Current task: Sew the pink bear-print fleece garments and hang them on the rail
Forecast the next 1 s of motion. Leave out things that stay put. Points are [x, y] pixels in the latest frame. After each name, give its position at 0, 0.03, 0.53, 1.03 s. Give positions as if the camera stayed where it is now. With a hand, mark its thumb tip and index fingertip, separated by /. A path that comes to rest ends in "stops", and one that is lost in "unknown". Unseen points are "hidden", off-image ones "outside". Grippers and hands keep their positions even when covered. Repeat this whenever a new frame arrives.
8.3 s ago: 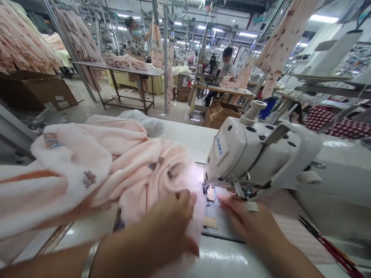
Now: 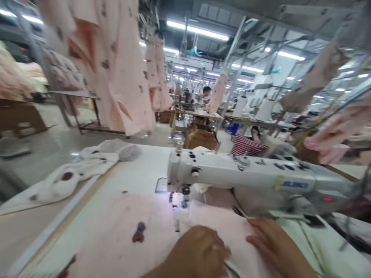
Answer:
small pink fleece piece: [235, 239] [238, 243] [242, 239] [248, 251]
left hand: [223, 250]/[224, 239] [223, 245]/[224, 235] [229, 244]/[233, 220] [220, 230]/[217, 222]
right hand: [251, 237]/[250, 226] [252, 236]/[250, 224] [261, 227]/[260, 233] unknown

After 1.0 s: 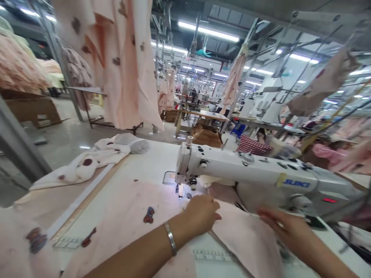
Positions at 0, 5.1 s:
pink bear-print fleece garment: [136, 228] [127, 238]
small pink fleece piece: [246, 238] [163, 225]
left hand: [222, 218]/[219, 212] [172, 210]/[175, 198]

